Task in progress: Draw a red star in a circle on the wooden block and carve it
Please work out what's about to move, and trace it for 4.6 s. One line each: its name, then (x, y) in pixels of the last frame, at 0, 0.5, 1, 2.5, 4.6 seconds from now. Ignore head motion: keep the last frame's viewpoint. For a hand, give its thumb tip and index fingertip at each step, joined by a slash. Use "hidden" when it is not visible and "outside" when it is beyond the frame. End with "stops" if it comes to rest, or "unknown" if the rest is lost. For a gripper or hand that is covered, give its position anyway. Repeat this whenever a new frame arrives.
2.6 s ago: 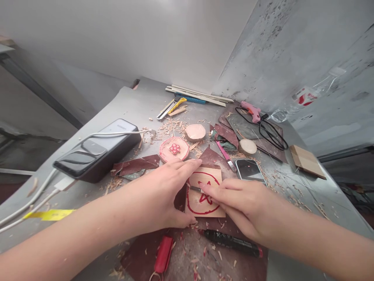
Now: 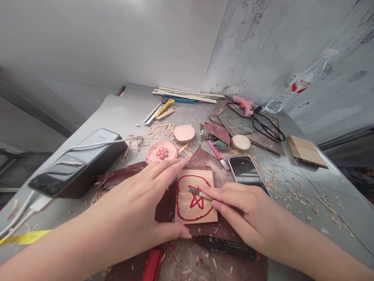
square wooden block with red star: (196, 197) (193, 201) (196, 205) stops
wooden-handled carving chisel: (216, 200) (223, 191) hidden (214, 163) (208, 180)
left hand: (186, 222)/(184, 163) (192, 245)/(183, 166) (175, 220)/(204, 175) (200, 225)/(198, 187) (200, 218)/(197, 187)
right hand: (214, 200)/(195, 191) (222, 191)/(215, 190) unknown

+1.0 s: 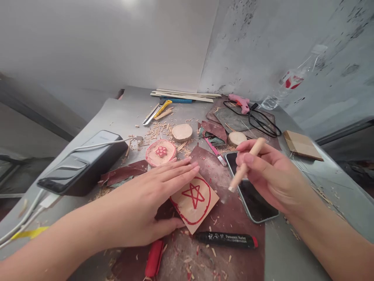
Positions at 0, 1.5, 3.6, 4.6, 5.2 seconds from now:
wooden-handled carving chisel: hidden (210, 158) (205, 175) (205, 192) (210, 183)
black permanent marker with red end: (226, 240) (223, 232) stops
left hand: (175, 214)/(201, 170) (199, 218)/(196, 183) (199, 211)/(195, 182) (200, 212)/(193, 186) (198, 208)/(195, 184)

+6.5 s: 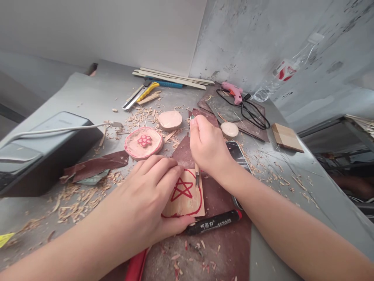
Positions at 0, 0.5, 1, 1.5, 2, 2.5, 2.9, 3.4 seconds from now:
wooden-handled carving chisel: (197, 168) (200, 167) (198, 167) (197, 177) (198, 178) stops
right hand: (191, 120)/(195, 129) (198, 115)/(199, 129) (197, 113)/(198, 128) (193, 124)/(195, 134) (192, 126)/(195, 137) (193, 127)/(197, 139) (195, 123)/(196, 139) (195, 127)/(198, 140)

